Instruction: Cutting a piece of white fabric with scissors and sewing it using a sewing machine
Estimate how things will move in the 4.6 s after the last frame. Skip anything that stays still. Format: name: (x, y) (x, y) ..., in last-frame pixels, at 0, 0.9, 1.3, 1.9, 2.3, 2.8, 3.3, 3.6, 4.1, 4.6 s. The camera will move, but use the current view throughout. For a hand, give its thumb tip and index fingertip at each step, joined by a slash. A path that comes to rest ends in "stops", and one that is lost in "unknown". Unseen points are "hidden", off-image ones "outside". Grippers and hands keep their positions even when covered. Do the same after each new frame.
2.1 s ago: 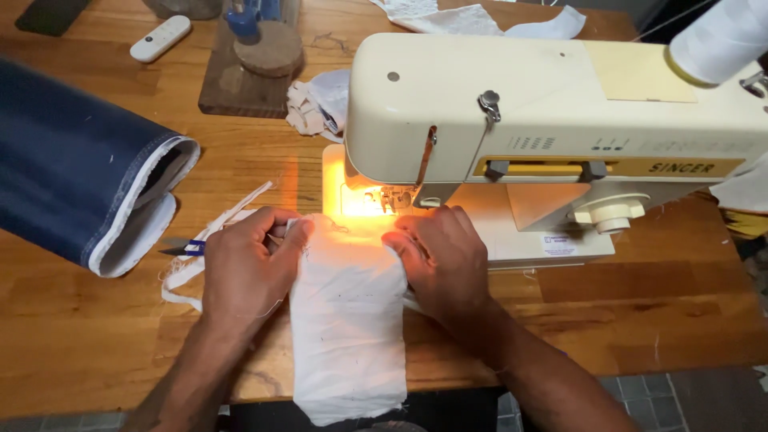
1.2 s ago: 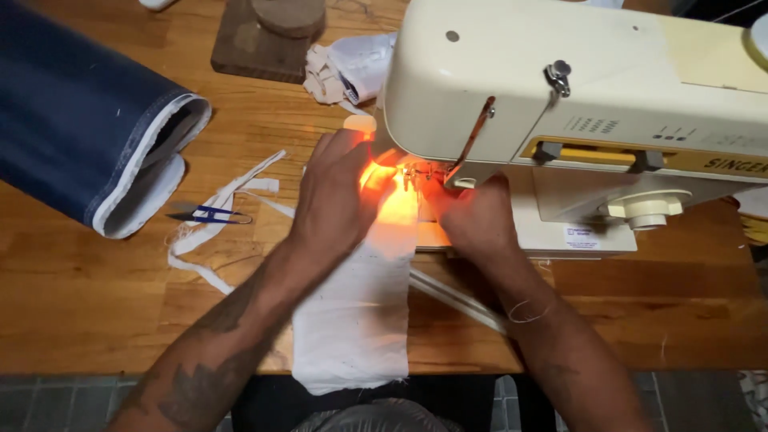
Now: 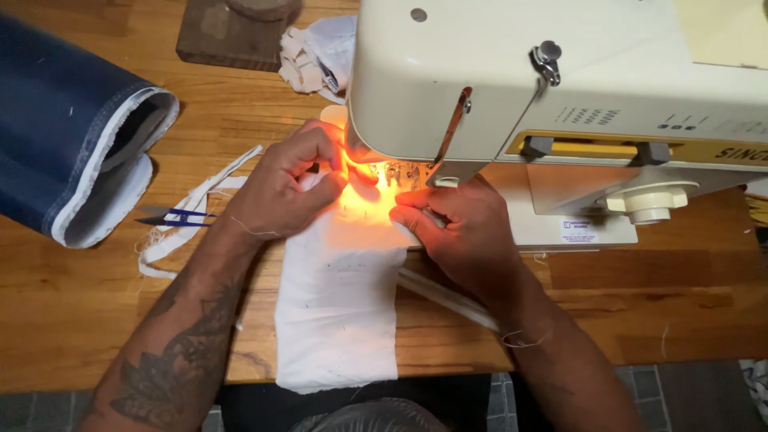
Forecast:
white fabric piece: (341, 286) (339, 286) (346, 299) (352, 293) (352, 294) (358, 305) (363, 307) (364, 303) (360, 298) (367, 311)
left hand: (344, 176)/(337, 173) (381, 175)/(352, 179) (378, 217)/(346, 226) (361, 198)/(355, 161) (371, 201)/(351, 199) (368, 217)/(378, 181) (369, 222)/(375, 176) (369, 219)/(374, 178) (371, 226)/(371, 182) (367, 230)/(396, 192)
right hand: (398, 211)/(399, 201) (396, 211)/(402, 204) (398, 211)/(399, 216) (396, 211)/(401, 211) (393, 222)/(399, 212) (437, 195)/(485, 217) (458, 173)/(486, 195) (468, 189)/(490, 214) (462, 228)/(440, 209) (475, 177)/(466, 179)

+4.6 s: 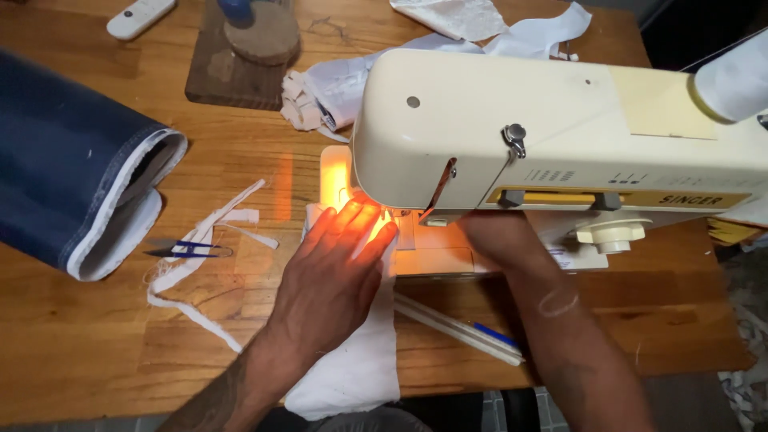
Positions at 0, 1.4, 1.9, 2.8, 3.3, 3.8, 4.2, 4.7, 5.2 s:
white fabric piece: (366, 336) (335, 314) (355, 338) (362, 352) (362, 352) (365, 348) (367, 344) (366, 342) (362, 337)
left hand: (365, 261)/(392, 227) (288, 277)/(266, 238) (367, 279)/(370, 237) (369, 275)/(377, 233) (368, 279)/(376, 231) (371, 272)/(378, 224) (370, 272)/(377, 222) (371, 269)/(378, 215) (370, 264)/(378, 215)
right hand: (462, 207)/(453, 208) (383, 324)/(397, 311) (397, 324)/(404, 311) (375, 302)/(392, 250) (379, 290)/(393, 250) (378, 286)/(395, 243) (378, 286)/(396, 243) (381, 282)/(394, 246) (390, 276)/(393, 248)

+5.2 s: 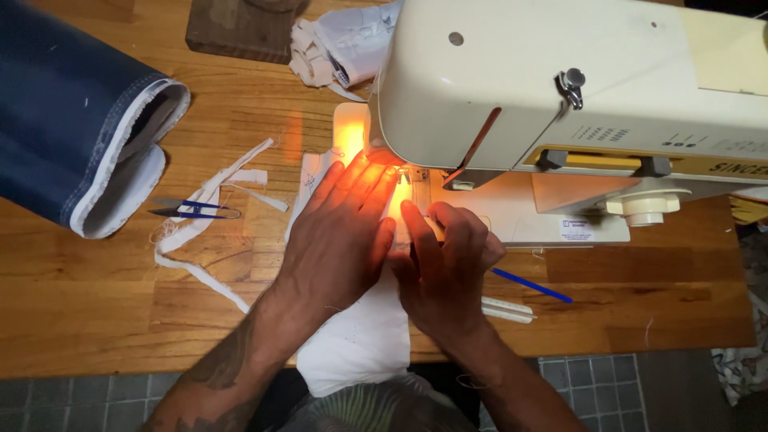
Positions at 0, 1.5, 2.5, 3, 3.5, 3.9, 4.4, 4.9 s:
white fabric piece: (374, 300) (374, 283) (382, 261) (381, 240) (389, 233) (384, 227) (380, 220) (382, 182)
left hand: (384, 226)/(395, 175) (389, 209)/(388, 163) (383, 211)/(387, 164) (381, 193)/(383, 158) (383, 206)/(388, 155) (382, 192)/(386, 153) (385, 180)/(391, 148) (388, 199)/(387, 158)
right hand: (404, 240)/(409, 211) (396, 259)/(410, 210) stops

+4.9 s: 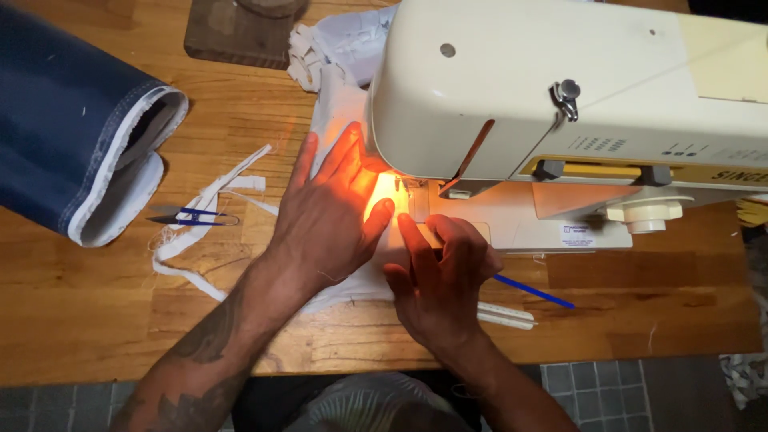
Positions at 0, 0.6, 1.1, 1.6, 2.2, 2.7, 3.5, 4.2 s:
white fabric piece: (379, 190) (385, 216) (343, 104) (336, 96) (337, 105) (334, 96) (336, 103) (335, 90)
left hand: (386, 206)/(385, 165) (382, 187)/(371, 170) (384, 203)/(390, 154) (384, 193)/(394, 155) (382, 201)/(389, 160) (383, 188)/(386, 154) (385, 206)/(392, 154) (385, 191)/(403, 149)

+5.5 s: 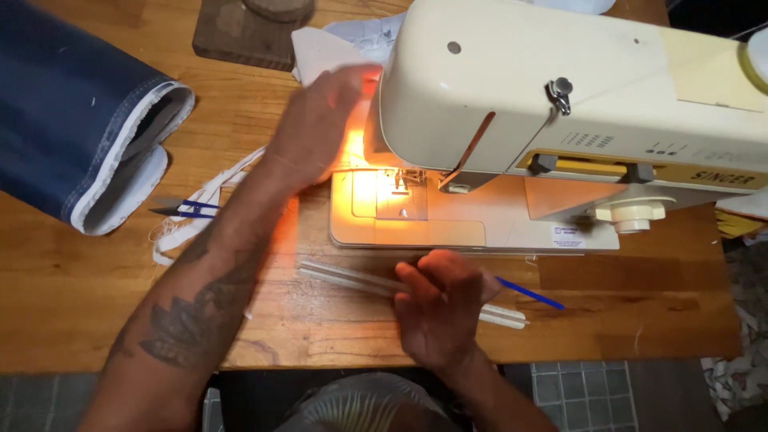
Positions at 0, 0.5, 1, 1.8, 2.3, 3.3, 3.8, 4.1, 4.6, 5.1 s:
white fabric piece: (326, 58) (326, 58) (321, 86) (288, 120) (293, 111) (279, 121) (275, 143) (274, 142) (284, 134) (278, 177)
blue thread snips: (192, 210) (192, 210) (192, 210) (192, 210) (192, 210) (363, 230) (362, 246) (349, 233) (348, 292) (373, 318)
left hand: (352, 86)/(378, 71) (355, 39)/(451, 26) (383, 179)/(355, 157) (312, 190)/(315, 185) (316, 183)/(326, 162) (322, 195)/(343, 185) (327, 216)/(365, 211) (328, 216)/(370, 202) (315, 196)/(306, 214) (264, 132)/(270, 142)
right hand: (400, 298)/(403, 265) (388, 344)/(392, 323) (456, 319)/(460, 299) (500, 286)/(504, 275) (265, 292)/(250, 280) (353, 243)/(372, 217) (354, 255)/(375, 237) (345, 244)/(360, 217) (343, 302)/(350, 276) (364, 324)/(373, 309)

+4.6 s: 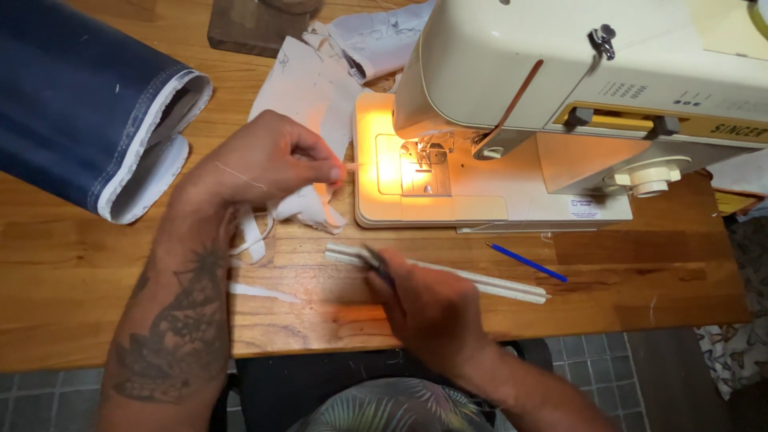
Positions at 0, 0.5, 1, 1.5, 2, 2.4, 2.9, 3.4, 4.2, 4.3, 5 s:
white fabric piece: (314, 110) (303, 158) (303, 158) (319, 183) (420, 270) (452, 319) (468, 351) (436, 310) (401, 315) (387, 319) (335, 343)
blue thread snips: (379, 266) (399, 298) (420, 308) stops
left hand: (343, 173)/(336, 190) (287, 115)/(293, 126) (266, 225)/(289, 206) (301, 191)/(300, 189) (475, 219)/(402, 173) (465, 290)/(460, 286) (409, 356)/(365, 349) (292, 306)/(285, 294) (242, 261)/(248, 278) (230, 266)/(228, 292) (394, 271)/(377, 271)
right hand: (374, 278)/(379, 252) (391, 305)/(397, 290) (409, 314)/(419, 279) (401, 299)/(402, 270) (476, 272)/(476, 253) (566, 284)/(558, 319) (593, 276)/(583, 264) (597, 272)/(602, 264) (550, 289)/(552, 290) (519, 291)/(529, 279) (437, 356)/(447, 350)

